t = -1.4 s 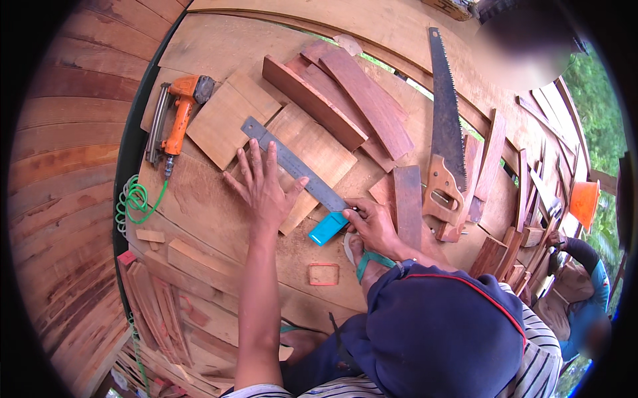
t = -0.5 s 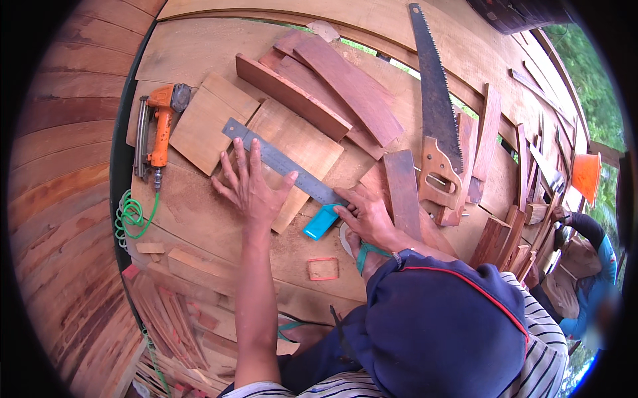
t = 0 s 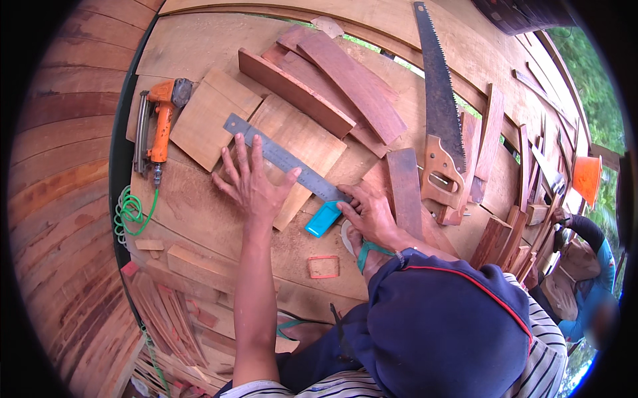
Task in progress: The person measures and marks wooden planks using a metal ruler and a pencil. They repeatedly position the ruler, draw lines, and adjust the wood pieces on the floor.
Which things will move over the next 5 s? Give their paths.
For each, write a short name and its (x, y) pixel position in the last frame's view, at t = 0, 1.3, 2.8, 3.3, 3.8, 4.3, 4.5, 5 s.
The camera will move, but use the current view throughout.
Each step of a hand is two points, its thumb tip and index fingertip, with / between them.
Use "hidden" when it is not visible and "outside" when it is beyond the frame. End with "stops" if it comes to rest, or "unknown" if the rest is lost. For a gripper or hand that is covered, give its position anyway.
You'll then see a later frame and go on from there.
metal try square with blue handle: (286, 161) (289, 159) (312, 131) (408, 154) (489, 159) (547, 180) (548, 176) (557, 194)
right hand: (340, 206)/(339, 187) (285, 144)/(287, 137) (516, 185)/(507, 170) (554, 186)/(548, 173) (497, 212)/(488, 210) (549, 210)/(545, 209) (553, 218)/(551, 219) (560, 237)/(558, 237)

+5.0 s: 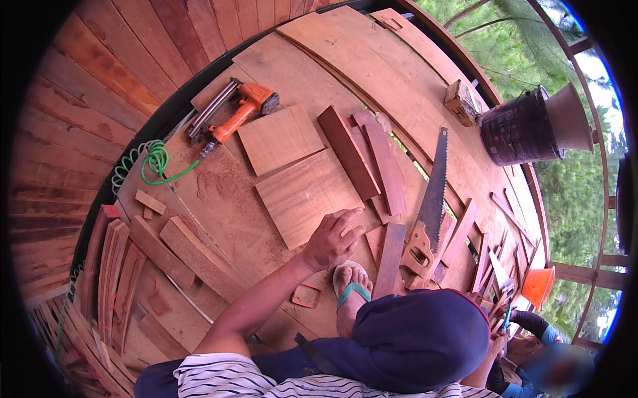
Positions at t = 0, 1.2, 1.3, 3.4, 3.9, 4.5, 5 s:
red pencil: hidden (514, 264) (500, 265) hidden hidden hidden hidden
light square wooden board: (308, 197) (308, 197) (308, 197) (308, 197) (308, 197) (313, 196) (315, 213)
left hand: (355, 240)/(363, 228) (308, 216)/(307, 197) (288, 201)/(283, 183) (235, 176)/(233, 165) (237, 175)/(236, 166) (274, 184)/(254, 168) (283, 210)/(273, 212)
right hand: (504, 331)/(502, 330) (514, 266)/(515, 258) (502, 269)/(506, 260) unknown

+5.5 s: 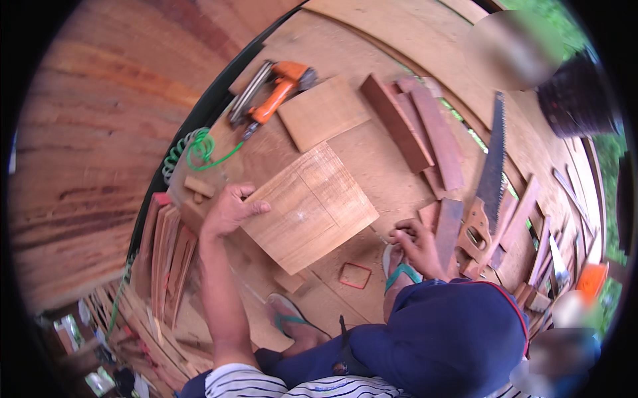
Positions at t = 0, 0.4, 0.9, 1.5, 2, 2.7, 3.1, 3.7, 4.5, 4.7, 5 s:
light square wooden board: (310, 208) (240, 242) (245, 234) (244, 244) stops
curved reddish plank: (440, 136) (440, 136) (440, 136) (440, 136) (440, 136) (440, 136) (440, 136) (425, 113) (420, 119) (413, 133) (406, 127)
left hand: (270, 208)/(263, 205) (213, 241)/(202, 243) (234, 214)/(217, 203) (179, 206)/(169, 198) (199, 367)/(188, 334) outside/(262, 391) (242, 394)/(240, 370) outside/(238, 373) outside/(253, 386) outside/(254, 382) outside
right hand: (398, 232)/(396, 227) (430, 232)/(430, 227) (484, 235)/(491, 218) (471, 230)/(484, 212) (378, 257)/(385, 230) (396, 158)/(414, 136) (409, 127)/(415, 123) (404, 143)/(434, 104) (405, 143)/(426, 117) (395, 147)/(418, 117) (392, 140)/(416, 106)

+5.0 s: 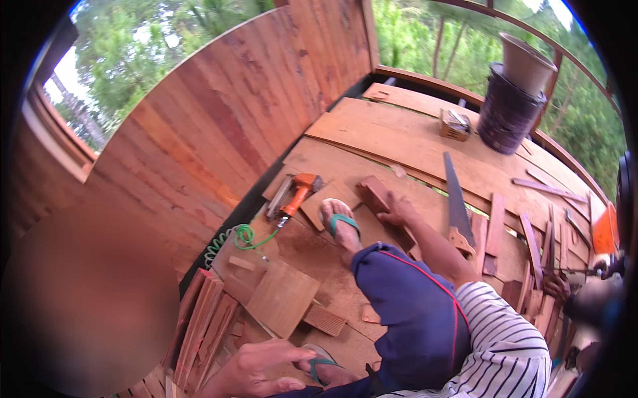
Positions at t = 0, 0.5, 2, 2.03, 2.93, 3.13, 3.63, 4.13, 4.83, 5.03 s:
light square wooden board: (282, 298) (282, 298) (282, 298) (282, 298) (282, 298) (282, 298) (282, 298) (263, 295) (287, 295) (294, 295)
hand saw with wooden handle: (458, 211) (458, 211) (456, 218) (456, 217) (368, 220) (344, 239) (316, 276) (308, 311) (306, 302) (309, 305)
grooved light brown plank: (318, 316) (318, 316) (318, 316) (318, 316) (318, 316) (320, 314) (287, 309) (297, 318) stops
left hand: (309, 388)/(316, 352) (336, 388)/(354, 357) (271, 341)/(273, 331) (274, 332)/(272, 324) (334, 294)/(310, 277) (373, 328)/(356, 315) (329, 313)/(323, 307) (242, 280)/(228, 269) (270, 282)/(262, 277) (276, 281)/(268, 275)
right hand: (380, 217)/(392, 190) (386, 223)/(397, 203) (461, 264)/(461, 249) (461, 266)/(460, 251) (411, 286)/(413, 273) (388, 303)/(392, 292) (370, 326)/(370, 319) (357, 349)/(358, 341) (361, 347)/(370, 339) (365, 351)/(373, 343)

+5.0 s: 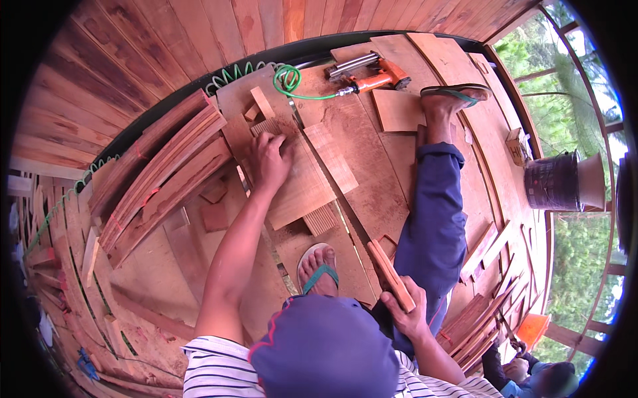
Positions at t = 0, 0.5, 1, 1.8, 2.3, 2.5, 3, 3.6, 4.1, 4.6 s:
light square wooden board: (305, 177) (305, 193) (305, 193) (305, 193) (300, 158) (300, 158) (286, 160) (290, 168) stops
hand saw with wooden handle: (349, 209) (363, 200) (392, 210) (395, 199) (374, 202) (370, 204) (370, 207) (378, 230) (381, 231) (369, 231)
left hand: (290, 148)/(283, 137) (189, 154)/(165, 133) (137, 371)/(49, 287) (383, 104)/(358, 72) (318, 185)/(296, 157) (324, 196)/(302, 160) (316, 191)/(299, 161) (311, 196)/(296, 166) (309, 192)/(297, 165) (314, 193)/(301, 166)
right hand: (380, 294)/(388, 287) (387, 285)/(390, 276) (417, 305)/(411, 291) (419, 286)/(414, 272) (382, 232)/(376, 216) (372, 228)/(367, 214) (397, 293)/(396, 282) (386, 310)/(393, 297) (387, 315)/(391, 301) (383, 317)/(388, 304)

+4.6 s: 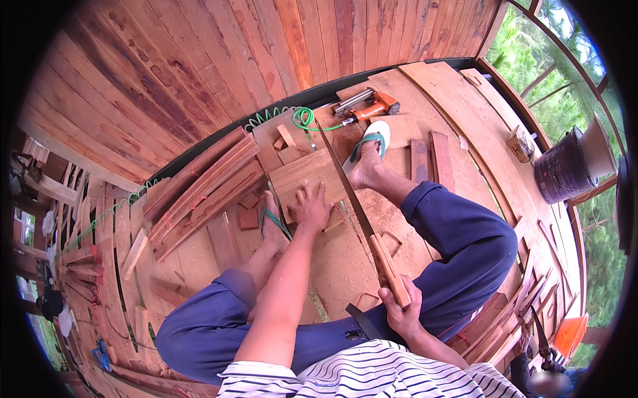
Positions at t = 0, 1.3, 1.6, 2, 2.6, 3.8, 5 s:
hand saw with wooden handle: (359, 212) (347, 206) (341, 207) (338, 205) (334, 197) (328, 189) (320, 174)
left hand: (331, 204)/(321, 184) (303, 165)/(300, 162) (303, 165)/(295, 167) (304, 162)/(297, 165) stops
right hand: (378, 290)/(384, 280) (373, 271)/(378, 264) (365, 273)/(372, 264) (361, 271)/(372, 241) (359, 256)/(367, 230) (354, 242)/(360, 217) (344, 227)/(350, 203)

